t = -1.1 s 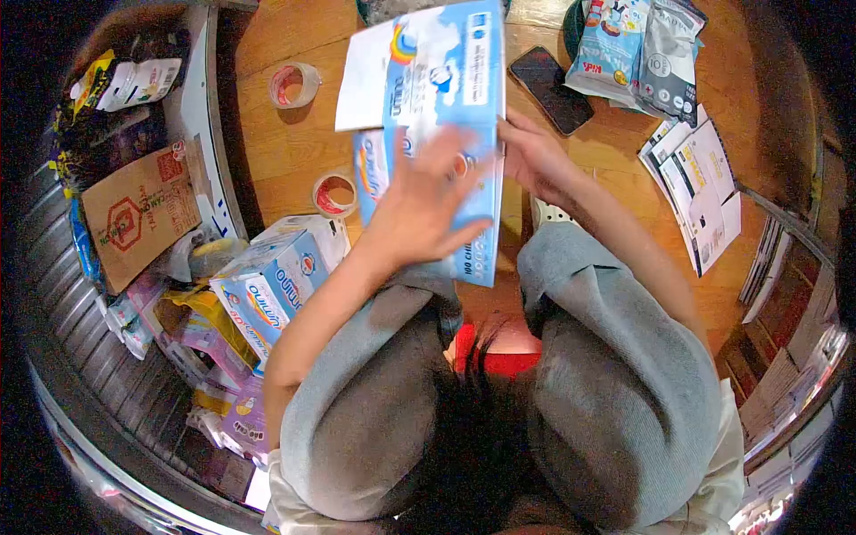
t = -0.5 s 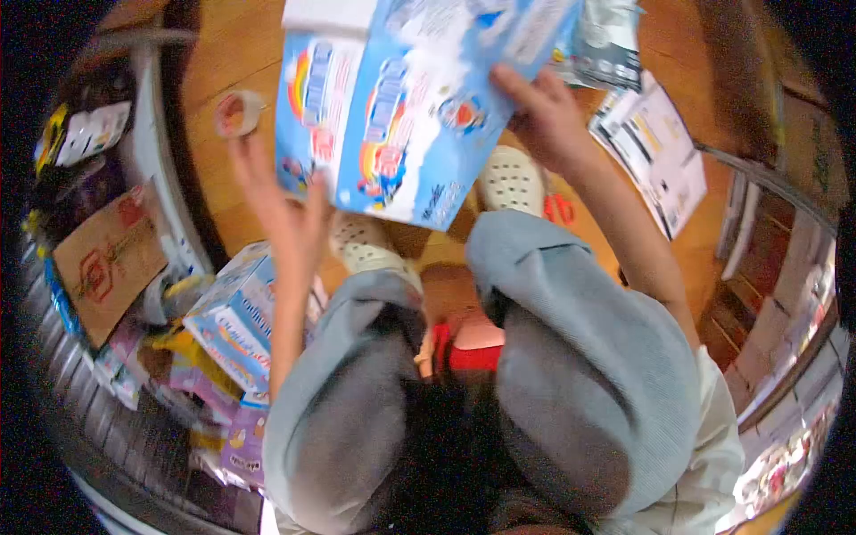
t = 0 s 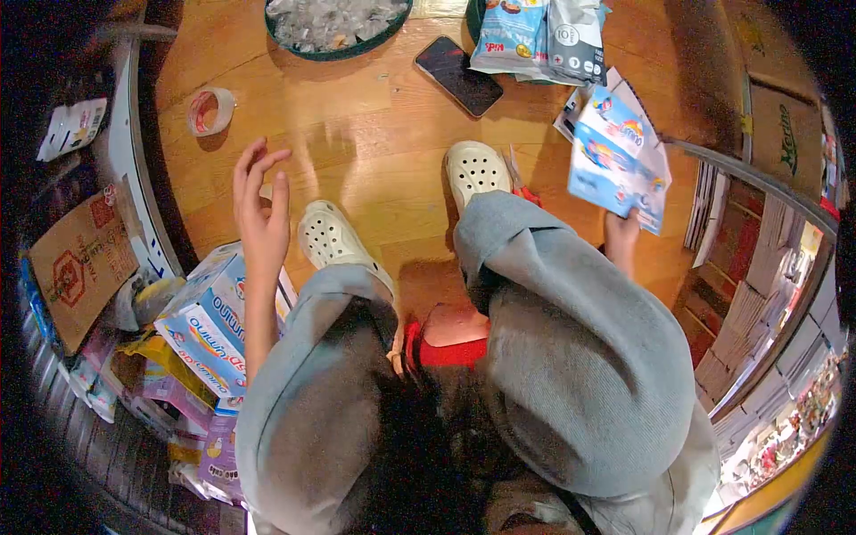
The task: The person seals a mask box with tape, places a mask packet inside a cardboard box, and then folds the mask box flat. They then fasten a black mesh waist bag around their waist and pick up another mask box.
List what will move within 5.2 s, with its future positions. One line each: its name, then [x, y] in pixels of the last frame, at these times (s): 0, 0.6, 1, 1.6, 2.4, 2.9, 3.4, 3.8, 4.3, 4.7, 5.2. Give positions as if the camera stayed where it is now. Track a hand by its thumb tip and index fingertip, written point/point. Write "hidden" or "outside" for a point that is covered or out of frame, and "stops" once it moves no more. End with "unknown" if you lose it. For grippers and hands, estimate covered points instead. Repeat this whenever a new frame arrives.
black mesh bag: hidden [578, 419] [578, 419] [574, 412] [520, 481] [511, 486] [508, 491] [513, 485] [511, 486] [512, 485] [514, 478]
left hand: [282, 173]/[284, 154] [96, 323]/[92, 267] outside outside [506, 494]/[502, 468] [499, 520]/[500, 496] outside/[503, 527] [490, 530]/[520, 522] outside/[519, 532] outside/[522, 532] outside/[526, 529]
right hand: [642, 205]/[634, 190] [597, 325]/[587, 325] [551, 400]/[540, 396] [601, 416]/[584, 405] [560, 494]/[561, 483] [542, 504]/[556, 482] [539, 509]/[550, 490] [549, 510]/[548, 508] [560, 509]/[554, 515] stops

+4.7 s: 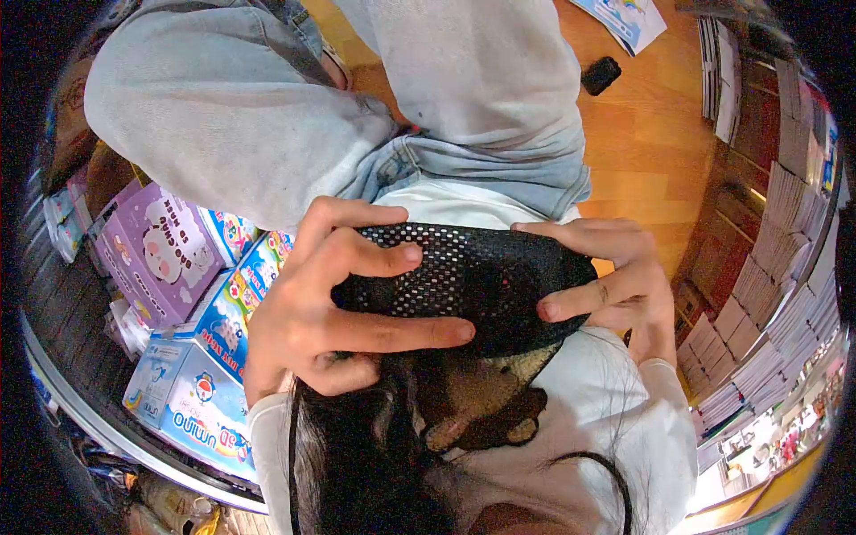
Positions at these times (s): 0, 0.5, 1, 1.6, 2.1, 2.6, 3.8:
blue and white Umino mask box: [134, 150] [134, 150] [134, 150] [134, 150] [134, 150] [161, 113] outside
black mesh bag: [465, 285] [471, 279] [478, 270] [586, 226] [590, 197] hidden hidden
left hand: [383, 364]/[447, 331] [383, 359]/[457, 318] [389, 345]/[441, 271] [623, 193]/[603, 185] unknown
right hand: [577, 317]/[545, 311] [569, 318]/[551, 297] [561, 290]/[541, 250] [624, 234]/[624, 201] [627, 208]/[618, 206] [635, 52]/[623, 48] outside

